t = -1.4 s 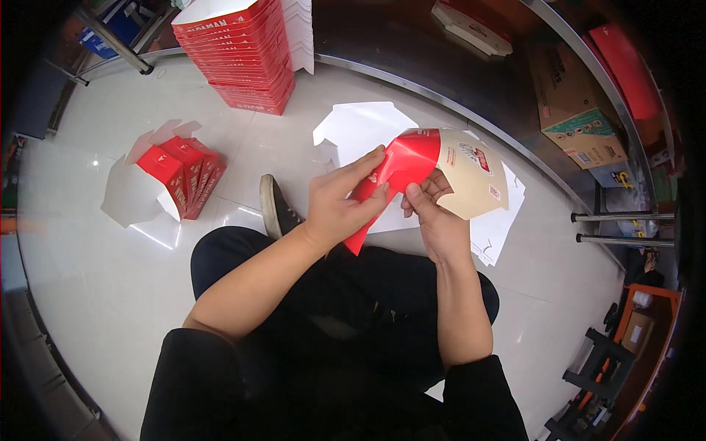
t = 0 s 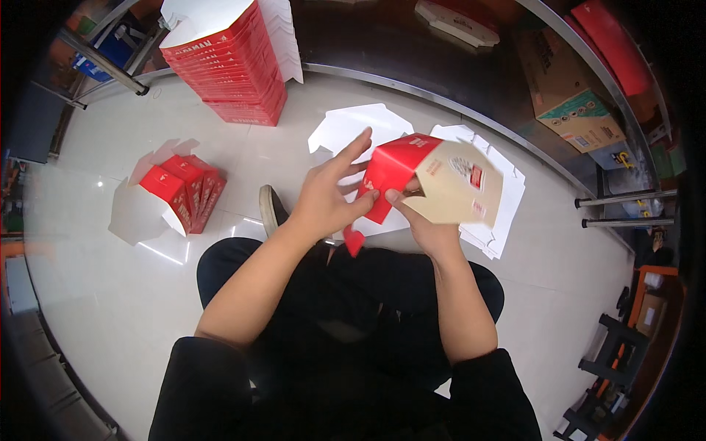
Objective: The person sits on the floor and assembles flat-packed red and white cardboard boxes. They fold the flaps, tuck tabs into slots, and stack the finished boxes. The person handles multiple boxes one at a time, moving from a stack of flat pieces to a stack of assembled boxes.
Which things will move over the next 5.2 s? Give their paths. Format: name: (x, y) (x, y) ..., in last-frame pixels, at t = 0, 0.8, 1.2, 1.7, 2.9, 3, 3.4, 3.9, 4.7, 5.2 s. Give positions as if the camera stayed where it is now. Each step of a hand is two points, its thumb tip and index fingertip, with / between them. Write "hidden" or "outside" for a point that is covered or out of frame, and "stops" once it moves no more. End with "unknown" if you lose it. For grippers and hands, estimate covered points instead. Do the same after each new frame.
red and cream cardboard box: (417, 179) (387, 134) (384, 142) (387, 143) (395, 148) (391, 145) (393, 152) (386, 142) (386, 152) (368, 156)
left hand: (380, 192)/(372, 142) (361, 167)/(335, 131) (370, 174)/(345, 130) (370, 179)/(356, 134) (370, 181)/(362, 136) (369, 178)/(356, 133) (372, 179)/(359, 134) (362, 168)/(347, 134) (370, 169)/(343, 129) (360, 160)/(326, 109)
right hand: (390, 195)/(401, 184) (401, 188)/(406, 177) (400, 181)/(407, 175) (397, 183)/(402, 179) (387, 183)/(392, 182) (391, 180)/(397, 180) (388, 181)/(392, 181) (403, 173)/(408, 175) (389, 180)/(415, 142) (392, 207)/(398, 162)

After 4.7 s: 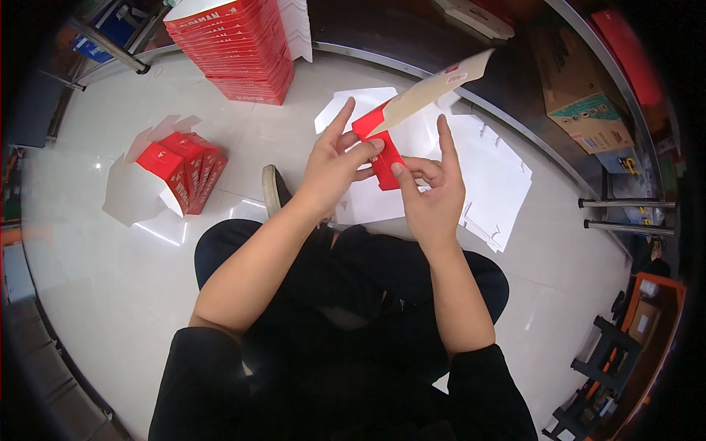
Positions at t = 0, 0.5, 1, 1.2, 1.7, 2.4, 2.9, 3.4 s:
red and cream cardboard box: (399, 135) (381, 138) (409, 160) (407, 165) (406, 165) (404, 168) (410, 150) (388, 132)
left hand: (383, 151)/(354, 109) (374, 141)/(338, 87) (405, 189)/(402, 127) (393, 181)/(402, 130) (386, 175)/(408, 133) (395, 185)/(397, 127) (386, 165)/(378, 107) (365, 138)/(342, 100)
right hand: (402, 164)/(430, 126) (405, 192)/(413, 146) (450, 147)/(430, 136) (453, 146)/(429, 137) (460, 154)/(451, 152) (420, 160)/(434, 155) (400, 174)/(412, 154) (399, 180)/(399, 170)

